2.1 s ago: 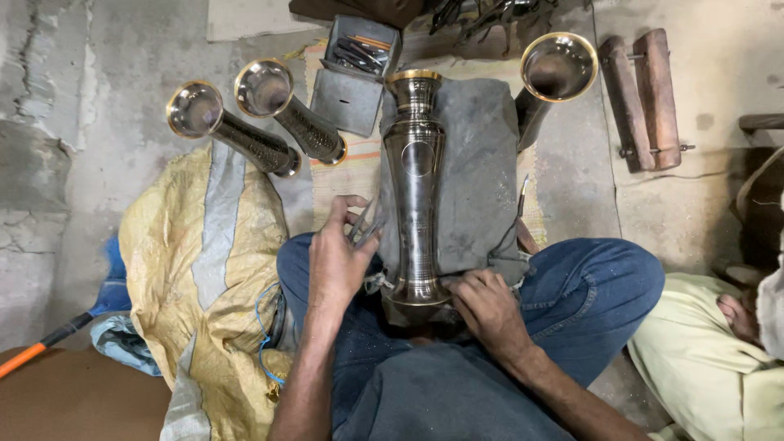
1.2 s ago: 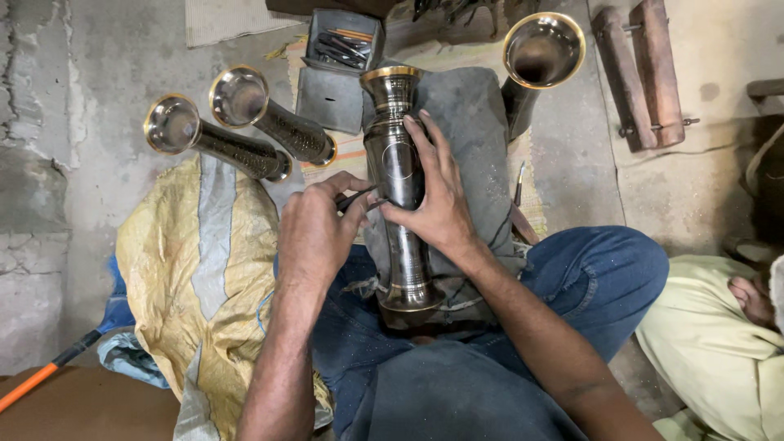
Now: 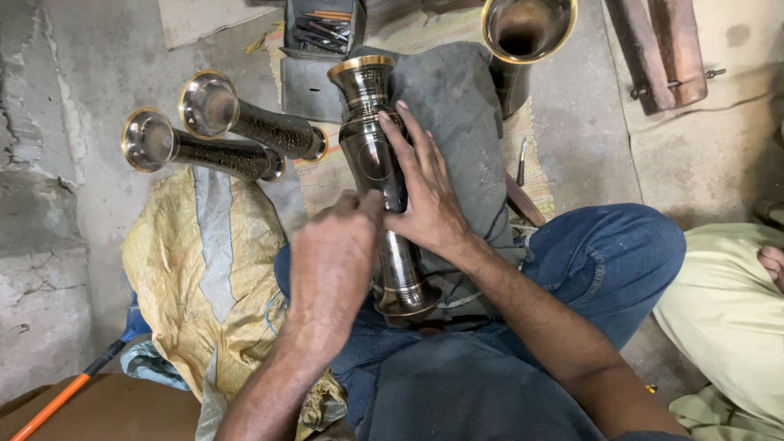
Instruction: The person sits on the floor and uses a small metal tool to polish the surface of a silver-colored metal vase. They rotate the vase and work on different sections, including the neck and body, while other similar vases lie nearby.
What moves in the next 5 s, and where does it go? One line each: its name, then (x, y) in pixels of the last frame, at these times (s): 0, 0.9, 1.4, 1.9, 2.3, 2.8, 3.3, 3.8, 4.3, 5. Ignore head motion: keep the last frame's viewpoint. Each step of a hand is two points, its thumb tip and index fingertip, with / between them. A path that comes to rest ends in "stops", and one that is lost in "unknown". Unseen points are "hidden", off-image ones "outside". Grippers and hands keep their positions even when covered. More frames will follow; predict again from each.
dark silver vase with gold rim: (386, 191) (385, 187) (387, 189) (387, 188) (386, 189) (386, 190) (386, 186) (397, 177) (384, 187) (382, 189)
small metal divider tool: hidden hidden hidden hidden (346, 194) (334, 207) (340, 219) (327, 245) (334, 224) (332, 208)
left hand: (365, 220)/(364, 213) (367, 217)/(368, 206) (376, 233)/(367, 220) (362, 237)/(364, 222) (362, 198)/(358, 181) (362, 206)/(346, 187) (361, 189)/(355, 212) (338, 237)/(344, 237) (346, 223)/(339, 208) (341, 203)/(340, 196)
right hand: (369, 213)/(388, 116) (371, 209)/(388, 113) (371, 241)/(392, 117) (383, 263)/(392, 124) (379, 258)/(392, 131) (379, 253)/(395, 124) (371, 248)/(393, 122) (450, 286)/(449, 271) (387, 237)/(428, 140) (367, 213)/(389, 115)

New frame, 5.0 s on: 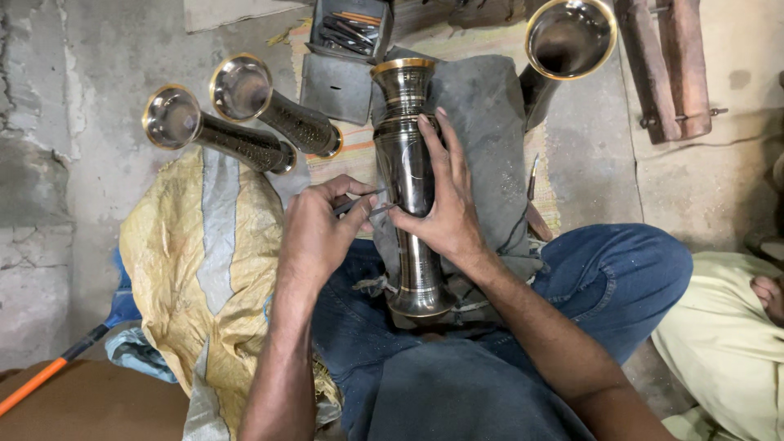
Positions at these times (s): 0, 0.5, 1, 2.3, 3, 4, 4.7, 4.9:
small metal divider tool: (358, 205) (360, 203) (363, 202) hidden (370, 199) (362, 230) (359, 260) (365, 257)
left hand: (368, 200)/(366, 194) (395, 223)/(394, 214) (378, 197)/(371, 189) (368, 232)/(384, 222) (386, 200)/(379, 181) (378, 198)/(375, 219) (354, 244)/(368, 258) (365, 243)/(377, 256)
right hand: (391, 213)/(428, 118) (395, 208)/(427, 121) (393, 216)/(428, 120) (392, 256)/(428, 131) (393, 248)/(431, 129) (404, 286)/(421, 212) (455, 301)/(459, 292) (462, 298)/(463, 282)

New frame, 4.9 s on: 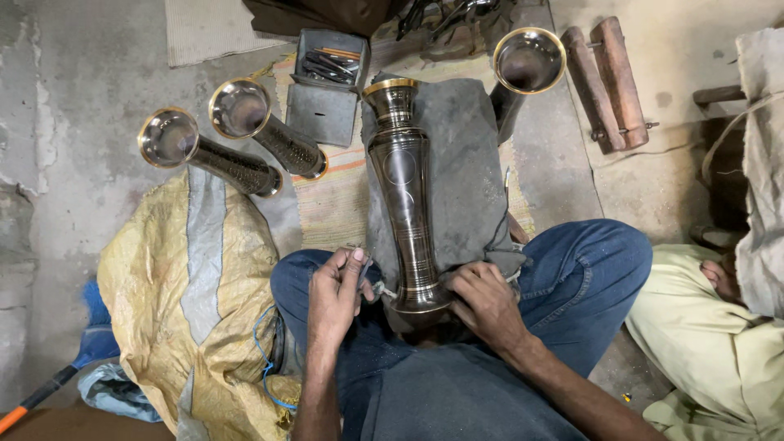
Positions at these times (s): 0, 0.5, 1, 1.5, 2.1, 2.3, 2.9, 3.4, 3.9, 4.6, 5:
small metal divider tool: (359, 266) (351, 268) (360, 267) (381, 253) (382, 256) (379, 254) hidden hidden hidden hidden hidden
left hand: (360, 252)/(370, 265) (367, 261)/(366, 263) (374, 261)/(368, 242) (396, 249)/(390, 234) (395, 255)/(387, 235) (395, 255)/(387, 236) (408, 265)/(415, 251) (396, 276)/(402, 261) (363, 266)/(385, 254) (388, 263)/(389, 256) (411, 240)/(413, 234)
right hand: (451, 301)/(452, 285) (454, 302)/(457, 290) (431, 274)/(453, 225) (397, 251)/(435, 178) (394, 252)/(432, 179) (394, 255)/(433, 180) (406, 311)/(431, 215) (403, 325)/(431, 231) (406, 327)/(434, 229) (409, 324)/(434, 228) (408, 320)/(434, 229)

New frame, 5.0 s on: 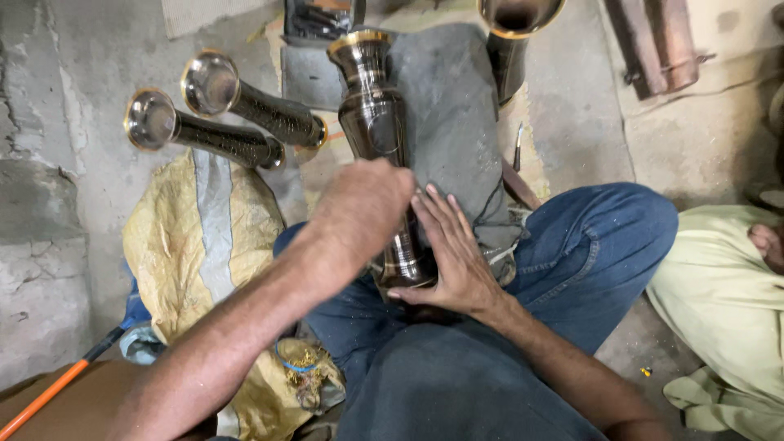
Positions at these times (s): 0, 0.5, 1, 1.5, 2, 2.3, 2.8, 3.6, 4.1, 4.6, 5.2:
small metal divider tool: hidden (331, 242) (349, 249) (345, 249) (356, 245) (363, 243) (340, 246) (266, 266) (317, 257) (347, 243) (350, 248)
left hand: (390, 213)/(392, 206) (348, 233)/(347, 224) (363, 245)/(353, 231) (362, 244)/(354, 231) (374, 248)/(377, 233) (374, 246)/(375, 229) (361, 240)/(357, 226) (272, 257)/(262, 248) (331, 250)/(323, 235) (362, 238)/(353, 223) (367, 244)/(360, 226)
right hand: (393, 294)/(418, 199) (442, 278)/(446, 264) (384, 247)/(420, 164) (387, 250)/(422, 166) (387, 249)/(420, 163) (388, 284)/(409, 218) (427, 288)/(431, 243) (326, 212)/(354, 204) (414, 326)/(406, 306) (443, 273)/(437, 260) (388, 239)/(417, 163)

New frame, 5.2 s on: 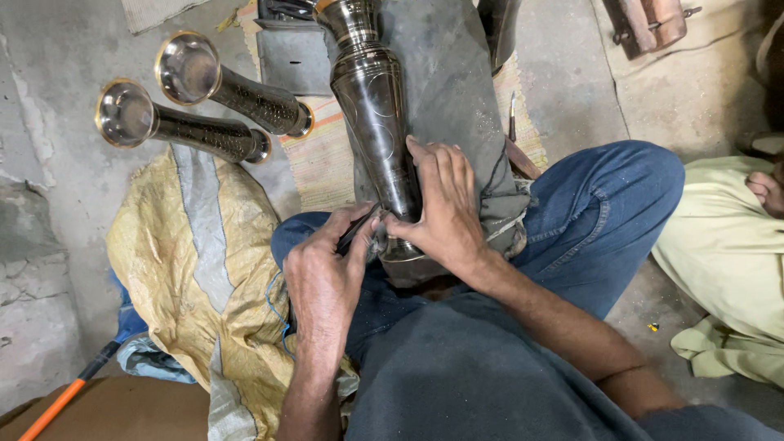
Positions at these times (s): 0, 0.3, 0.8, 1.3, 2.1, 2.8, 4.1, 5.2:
small metal divider tool: (355, 229) (353, 230) hidden hidden (358, 217) (362, 228) (360, 235) (330, 223)
left hand: (372, 223)/(363, 206) (368, 223)/(360, 207) (380, 220)/(378, 205) (377, 232)/(387, 219) (368, 204)/(356, 194) (381, 221)/(363, 209) (380, 227)/(364, 211) (351, 216)/(340, 205)
right hand: (389, 219)/(415, 137) (389, 223)/(414, 140) (388, 224)/(415, 140) (385, 228)/(413, 141) (383, 230)/(415, 142) (398, 233)/(414, 140) (393, 231)/(414, 133) (437, 251)/(442, 240)

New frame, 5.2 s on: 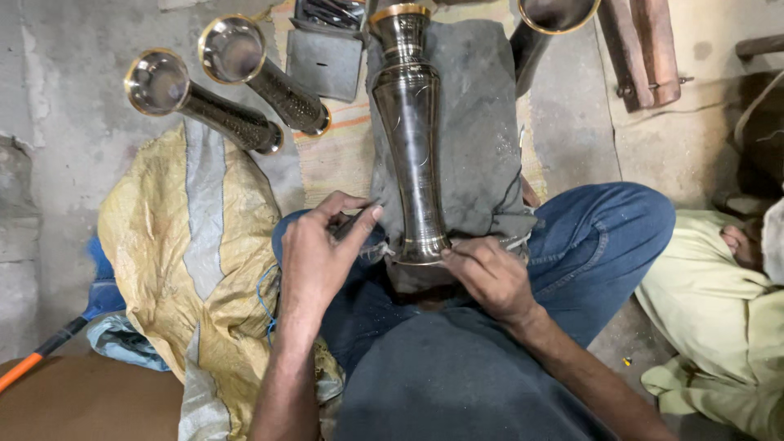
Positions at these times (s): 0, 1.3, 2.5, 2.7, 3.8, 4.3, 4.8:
small metal divider tool: (352, 220) (374, 189) (386, 192) (388, 191) hidden hidden hidden
left hand: (374, 217)/(362, 205) (388, 192)/(381, 171) (393, 197)/(390, 176) (394, 199)/(394, 180) (388, 207)/(401, 198) (392, 215)/(403, 203) (392, 220)/(403, 210)
right hand: (445, 262)/(452, 252) (414, 216)/(444, 153) (425, 189)/(420, 171) (427, 194)/(423, 177) (422, 206)/(425, 189) (418, 269)/(453, 178) (415, 284)/(450, 185)

